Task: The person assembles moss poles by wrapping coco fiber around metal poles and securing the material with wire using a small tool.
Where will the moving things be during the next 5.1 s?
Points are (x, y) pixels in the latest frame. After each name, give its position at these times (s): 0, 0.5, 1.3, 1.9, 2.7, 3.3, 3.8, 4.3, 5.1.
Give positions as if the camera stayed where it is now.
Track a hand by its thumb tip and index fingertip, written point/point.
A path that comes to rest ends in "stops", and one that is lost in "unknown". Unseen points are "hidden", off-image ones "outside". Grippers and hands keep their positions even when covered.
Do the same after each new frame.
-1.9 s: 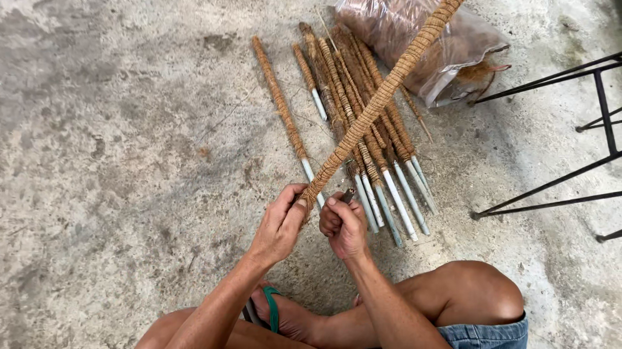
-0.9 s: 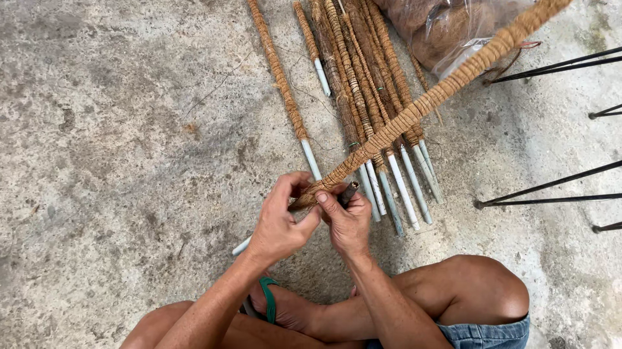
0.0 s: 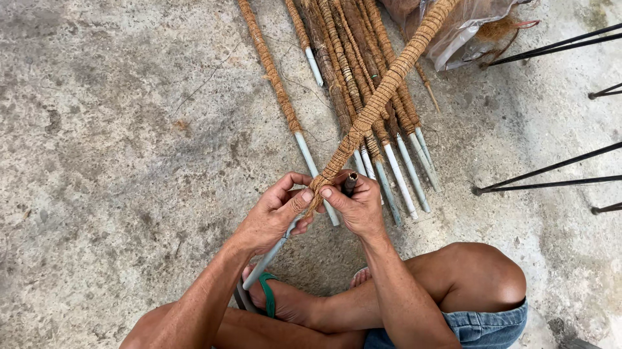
long coco-fiber wrapped pole: (356, 134) (355, 130) (338, 123) (338, 124) (313, 113) (340, 121) (380, 140) (374, 141) (407, 157)
small dark tube tool wound with wire: (349, 185) (345, 187) (348, 181) (342, 190) (339, 200) (322, 233) (332, 197) (342, 203) (312, 150)
left hand: (308, 192)/(314, 190) (307, 194)/(308, 197) (304, 194)/(307, 169) (305, 192)/(302, 166) (284, 178)/(269, 155) (283, 179)/(281, 170) (293, 201)/(311, 169) (297, 193)/(303, 164) (305, 206)/(315, 179)
right hand: (325, 192)/(323, 184) (322, 193)/(324, 186) (345, 178)/(343, 200) (337, 186)/(332, 207) (322, 197)/(331, 211) (305, 221)/(321, 239) (322, 208)/(334, 198) (337, 212)/(348, 210) (304, 164)/(298, 161)

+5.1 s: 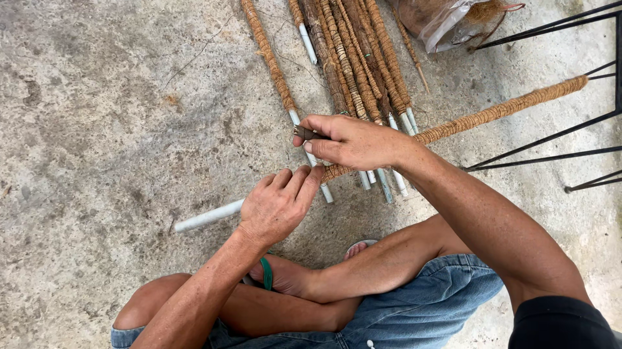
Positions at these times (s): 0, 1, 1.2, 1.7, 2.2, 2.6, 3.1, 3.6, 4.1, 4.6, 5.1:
long coco-fiber wrapped pole: (408, 144) (393, 155) (384, 161) (375, 163) (372, 168) (372, 169) (371, 171) (370, 170) (387, 160) (410, 131) (354, 109)
small dark tube tool wound with wire: (315, 135) (323, 145) (326, 144) (329, 135) (322, 133) (320, 134) (322, 124) (311, 136) (316, 139) (309, 156) (302, 126)
left hand: (303, 192)/(316, 165) (307, 194)/(321, 170) (305, 192)/(320, 169) (305, 195)/(322, 169) (307, 196)/(323, 171) (308, 196)/(324, 172) (309, 197)/(324, 172) (306, 195)/(324, 171) (306, 190)/(325, 172) (313, 183)/(318, 163) (306, 174)/(301, 145)
right hand: (307, 148)/(298, 146) (326, 151)/(303, 149) (326, 146)/(308, 149) (326, 148)/(318, 139) (314, 147)/(301, 129) (311, 149)/(299, 126) (325, 136)/(305, 113) (323, 145)/(311, 132) (336, 156)/(309, 140) (330, 165)/(292, 140) (371, 173)/(364, 164)

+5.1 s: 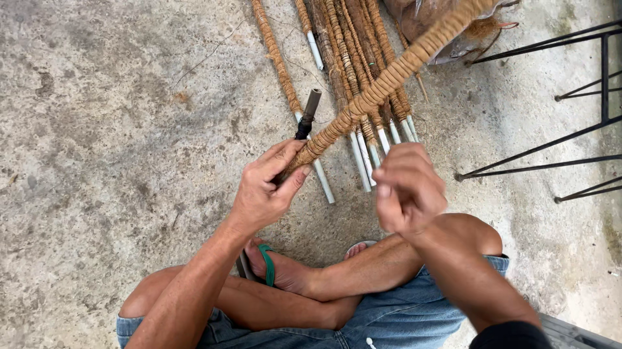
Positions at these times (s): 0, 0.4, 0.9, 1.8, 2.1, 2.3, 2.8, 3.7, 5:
long coco-fiber wrapped pole: (356, 109) (345, 104) (325, 94) (331, 99) (346, 104) (355, 110) (347, 113) (327, 102) (354, 116)
small dark tube tool wound with wire: (305, 124) (316, 126) (333, 143) (345, 163) (348, 163) (344, 164) (347, 161) (342, 154) (342, 155)
left hand: (308, 171)/(303, 143) (305, 174)/(311, 149) (293, 163)/(307, 148) (294, 167)/(300, 149) (304, 169)/(301, 147) (307, 172)/(298, 150) (299, 166)/(301, 158) (295, 161)/(305, 161) (309, 181)/(298, 151)
right hand: (372, 170)/(366, 161) (338, 128)/(310, 113) (337, 135)/(329, 128) (318, 163)/(335, 178) (324, 163)/(333, 166) (320, 166)/(322, 149) (321, 168)/(315, 156) (335, 149)/(334, 159) (319, 160)/(312, 150)

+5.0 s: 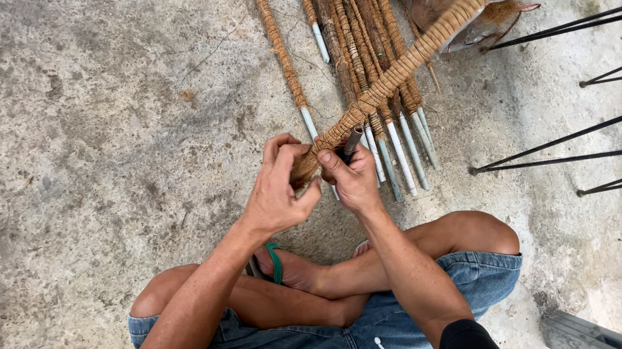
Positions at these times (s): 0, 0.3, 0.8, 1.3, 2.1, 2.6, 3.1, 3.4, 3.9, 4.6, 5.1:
long coco-fiber wrapped pole: (360, 111) (345, 111) (335, 109) (328, 104) (345, 107) (364, 113) (354, 117) (345, 114) (355, 113) (365, 117) (354, 123)
small dark tube tool wound with wire: (348, 150) (345, 152) (344, 147) (353, 145) (349, 159) (345, 158) (352, 156) (371, 155) (361, 168) (363, 155) (375, 152)
left hand: (314, 177)/(303, 147) (305, 163)/(318, 163) (305, 165)/(304, 170) (302, 168)/(300, 168) (305, 168)/(292, 158) (311, 177)/(294, 151) (308, 167)/(307, 173) (307, 169)/(301, 167) (310, 165)/(298, 156) (317, 173)/(309, 150) (315, 177)/(320, 172)
right hand: (324, 156)/(318, 146) (322, 165)/(316, 154) (341, 143)/(331, 146) (351, 143)/(346, 156) (322, 164)/(321, 146) (310, 164)/(311, 156) (331, 163)/(325, 144) (357, 152)/(363, 171) (328, 171)/(348, 180) (330, 157)/(329, 148) (361, 152)/(355, 163)

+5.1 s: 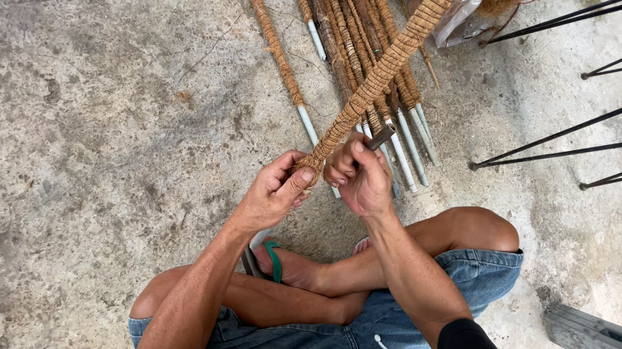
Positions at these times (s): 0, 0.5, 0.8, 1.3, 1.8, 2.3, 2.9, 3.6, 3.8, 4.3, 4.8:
long coco-fiber wrapped pole: (348, 117) (339, 110) (337, 109) (368, 119) (350, 118) (323, 109) (316, 105) (338, 113) (338, 112) (355, 115) (357, 120)
small dark tube tool wound with wire: (369, 146) (370, 157) (360, 169) (350, 167) (355, 161) (365, 149) (360, 162) (342, 158) (345, 159) (339, 171) (343, 168)
left hand: (310, 173)/(316, 168) (305, 171)/(304, 158) (306, 168)/(297, 155) (308, 173)/(297, 157) (307, 172)/(311, 177) (298, 163)/(299, 165) (296, 159)/(292, 153) (302, 168)/(297, 160) (300, 167)/(296, 159) (304, 166)/(294, 156) (309, 171)/(306, 152)
right hand: (355, 147)/(350, 158) (344, 157)/(358, 176) (330, 167)/(348, 183) (315, 165)/(309, 151) (330, 164)/(320, 143) (351, 153)/(339, 155) (336, 163)/(326, 173) (318, 160)/(330, 179) (319, 161)/(332, 180) (315, 168)/(319, 182) (318, 161)/(320, 165)

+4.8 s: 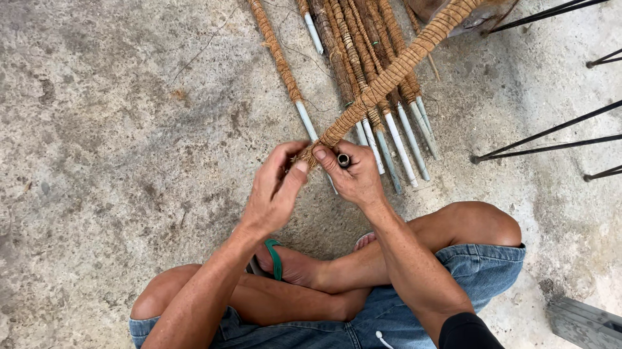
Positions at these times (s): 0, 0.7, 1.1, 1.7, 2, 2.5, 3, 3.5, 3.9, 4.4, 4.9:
long coco-fiber wrapped pole: (357, 111) (351, 117) (353, 126) (362, 134) (366, 133) (365, 127) (369, 122) (379, 122) (381, 122) (382, 116) (381, 112)
small dark tube tool wound with wire: (343, 161) (348, 175) (353, 180) (354, 182) (359, 188) (351, 184) (346, 188) (352, 175) (345, 180) (334, 175) (336, 159)
left hand: (308, 164)/(305, 146) (308, 176)/(316, 160) (307, 184)/(317, 167) (313, 192)/(322, 167) (318, 194)/(325, 166) (318, 184)/(315, 156) (318, 176)/(309, 153) (317, 176)/(309, 151) (314, 175)/(315, 167) (310, 173)/(313, 162) (311, 165)/(303, 155)
right hand: (318, 153)/(320, 157) (326, 179)/(325, 172) (325, 179)/(326, 176) (323, 186)/(322, 175) (325, 187)/(326, 181) (325, 177)/(325, 180) (326, 176)/(330, 180) (323, 169)/(329, 178) (321, 171)/(326, 174) (325, 176)/(326, 173) (314, 157)/(326, 172)

